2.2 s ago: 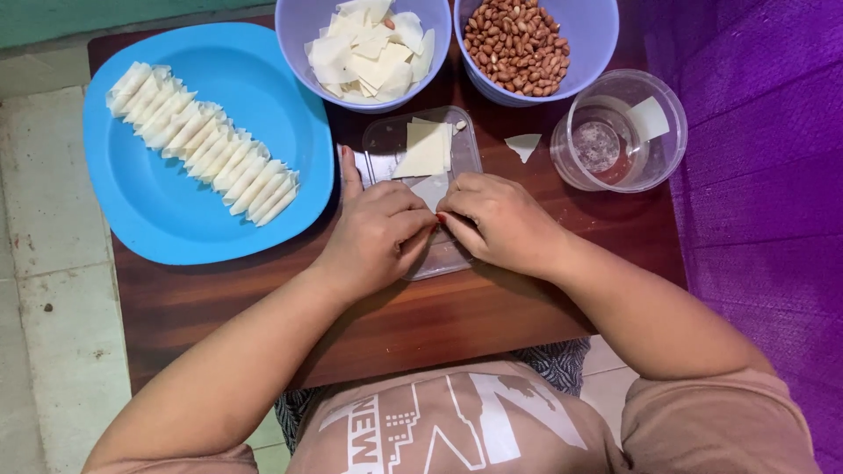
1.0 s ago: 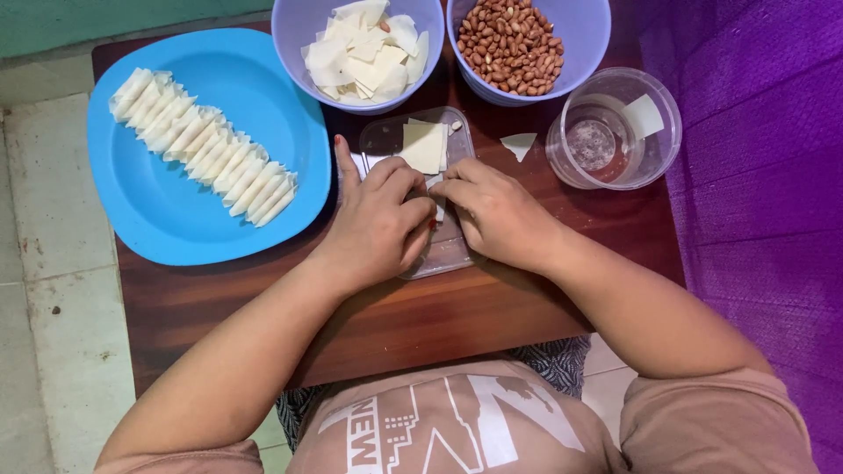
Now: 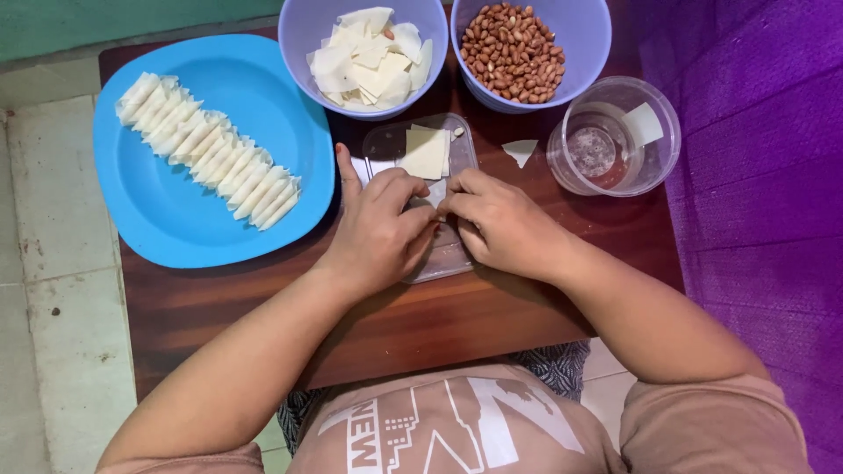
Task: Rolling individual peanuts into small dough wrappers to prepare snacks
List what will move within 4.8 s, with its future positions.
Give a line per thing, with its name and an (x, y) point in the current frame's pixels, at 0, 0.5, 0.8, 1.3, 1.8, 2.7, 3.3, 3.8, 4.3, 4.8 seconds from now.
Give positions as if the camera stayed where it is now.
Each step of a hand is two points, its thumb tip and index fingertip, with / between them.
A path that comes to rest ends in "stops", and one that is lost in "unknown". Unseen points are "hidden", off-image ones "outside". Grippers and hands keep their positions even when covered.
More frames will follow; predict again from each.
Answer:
small white dough wrapper: (437, 196) (437, 200) (438, 199) (438, 199) (437, 194) (436, 196) (437, 200) (442, 202) (440, 215) (437, 226)
left hand: (434, 215)/(430, 212) (436, 214)/(430, 205) (433, 206)/(430, 199) (431, 202)/(433, 196) (431, 206)/(432, 198) (433, 201)/(428, 196) (433, 199)/(430, 186) (432, 199)/(430, 188) (430, 223)/(436, 223) (429, 229)/(438, 240)
right hand: (460, 215)/(445, 212) (468, 199)/(448, 198) (469, 200)/(447, 198) (464, 197)/(450, 200) (463, 203)/(447, 213) (470, 201)/(444, 206) (472, 194)/(439, 192) (463, 200)/(447, 193) (438, 229)/(432, 195) (438, 237)/(432, 221)

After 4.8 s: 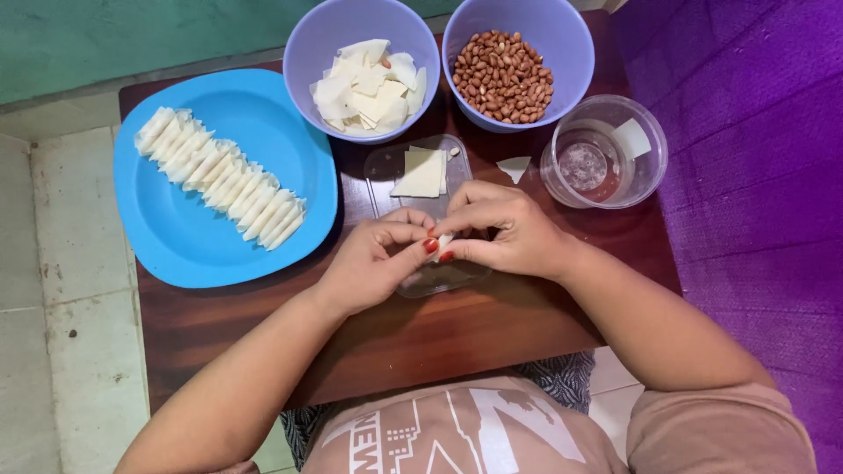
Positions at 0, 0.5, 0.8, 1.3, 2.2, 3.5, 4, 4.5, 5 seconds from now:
small white dough wrapper: (441, 242) (445, 230) (447, 229) (439, 229) (425, 241) (162, 129) (155, 125) (153, 121) (143, 130)
left hand: (433, 245)/(442, 256) (447, 249)/(435, 210) (438, 235)/(446, 234) (428, 240)/(429, 231) (428, 244)/(428, 237) (163, 142)/(157, 131) (138, 127)/(142, 117) (156, 132)/(147, 115) (425, 262)/(420, 257)
right hand: (442, 253)/(436, 238) (444, 241)/(448, 227) (436, 247)/(442, 234) (443, 250)/(439, 216) (438, 239)/(436, 236) (444, 239)/(438, 220) (447, 236)/(440, 219) (458, 200)/(450, 179) (445, 207)/(441, 185)

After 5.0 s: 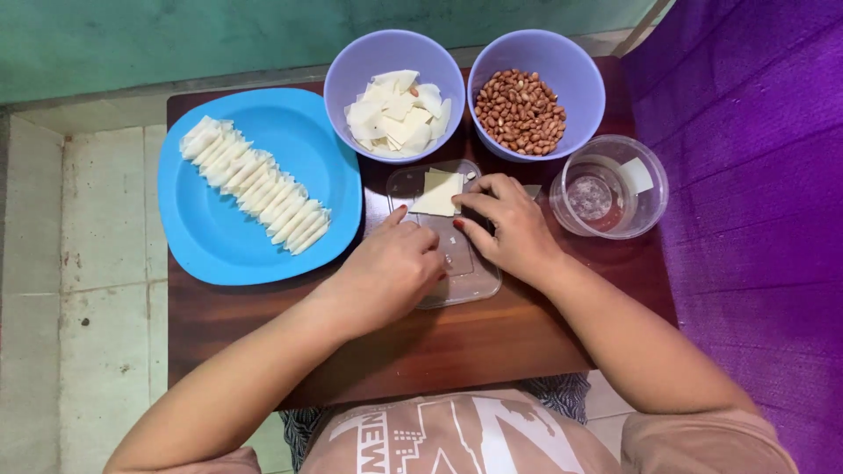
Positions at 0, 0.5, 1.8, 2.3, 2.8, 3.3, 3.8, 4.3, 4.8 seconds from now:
small white dough wrapper: hidden hidden hidden hidden hidden hidden (415, 123) (440, 246) (442, 257)
left hand: (439, 271)/(435, 265) (365, 95)/(374, 104) (378, 101)/(375, 102) (369, 91)/(373, 88) (369, 82)/(378, 65) (395, 84)/(388, 83) (395, 111)/(400, 123) (424, 228)/(432, 224) (426, 267)/(441, 224)
right hand: (459, 222)/(457, 202) (459, 225)/(457, 200) (458, 226)/(456, 199) (464, 227)/(458, 197) (463, 229)/(457, 198) (463, 229)/(456, 198) (461, 223)/(457, 198) (458, 240)/(449, 211) (463, 247)/(453, 226)

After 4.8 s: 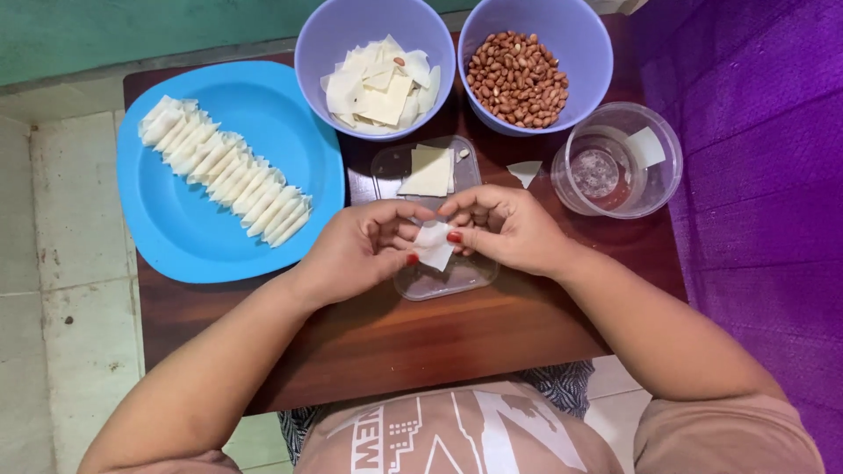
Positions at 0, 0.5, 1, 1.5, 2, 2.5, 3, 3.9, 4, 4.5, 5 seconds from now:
small white dough wrapper: (435, 245) (440, 244) (436, 235) (441, 229) (441, 227) (445, 227) (447, 228) (448, 232) stops
single reddish-brown peanut: (399, 61) (399, 61) (399, 61) (399, 61) hidden hidden hidden hidden hidden hidden (447, 222)
left hand: (417, 257)/(432, 211) (421, 227)/(452, 210) (431, 267)/(440, 252) (437, 265)/(445, 244) (429, 272)/(444, 238) (432, 265)/(439, 238) (430, 266)/(441, 236) (432, 262)/(440, 240) (433, 261)/(441, 240) (429, 260)/(438, 237) (425, 247)/(424, 243)
right hand: (456, 234)/(445, 211) (486, 203)/(456, 221) (475, 213)/(449, 218) (477, 206)/(443, 203) (409, 88)/(405, 73) (390, 59)/(386, 57) (387, 63)/(382, 55) (414, 68)/(395, 44) (409, 49)/(391, 29) (416, 52)/(387, 39) (462, 232)/(446, 222)

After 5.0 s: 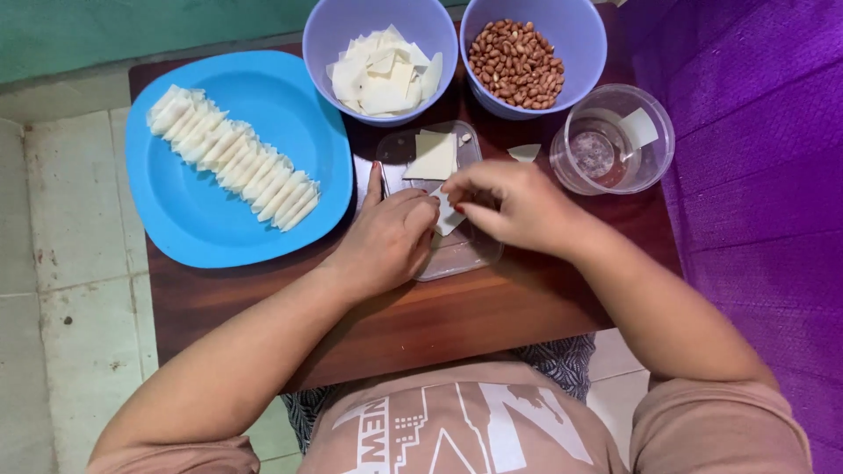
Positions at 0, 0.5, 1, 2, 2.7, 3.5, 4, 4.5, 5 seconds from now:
small white dough wrapper: (447, 213) (439, 197) (438, 198) (441, 197) (442, 212) (445, 211) (448, 212) (448, 212) (446, 205)
left hand: (429, 227)/(429, 222) (442, 223)/(434, 222) (441, 227)/(438, 219) (442, 227)/(434, 221) (438, 221)/(437, 216) (445, 222)/(442, 218) (445, 225)/(438, 220) (445, 218)/(440, 215) (445, 216)/(443, 211)
right hand: (467, 209)/(451, 199) (454, 223)/(437, 211) (450, 223)/(434, 204) (455, 213)/(427, 196) (456, 219)/(430, 190) (463, 211)/(431, 181) (465, 208)/(434, 180) (463, 209)/(433, 180) (461, 214)/(432, 177)

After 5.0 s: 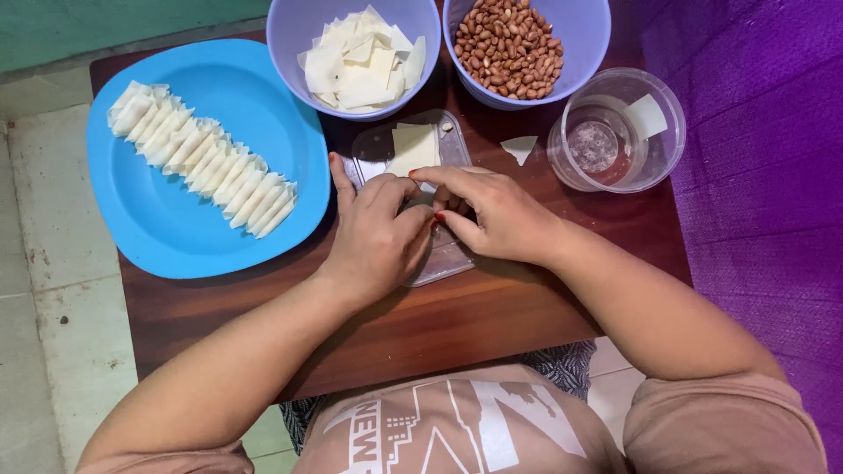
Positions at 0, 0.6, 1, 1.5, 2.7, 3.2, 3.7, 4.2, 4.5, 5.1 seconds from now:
right hand: (446, 213)/(413, 175) (466, 196)/(416, 172) (447, 211)/(432, 203) (442, 212)/(449, 211) (437, 208)/(441, 203) (439, 206)/(442, 205) (442, 208)/(442, 206) (459, 199)/(441, 204) (459, 200)/(439, 204) (479, 188)/(454, 177)

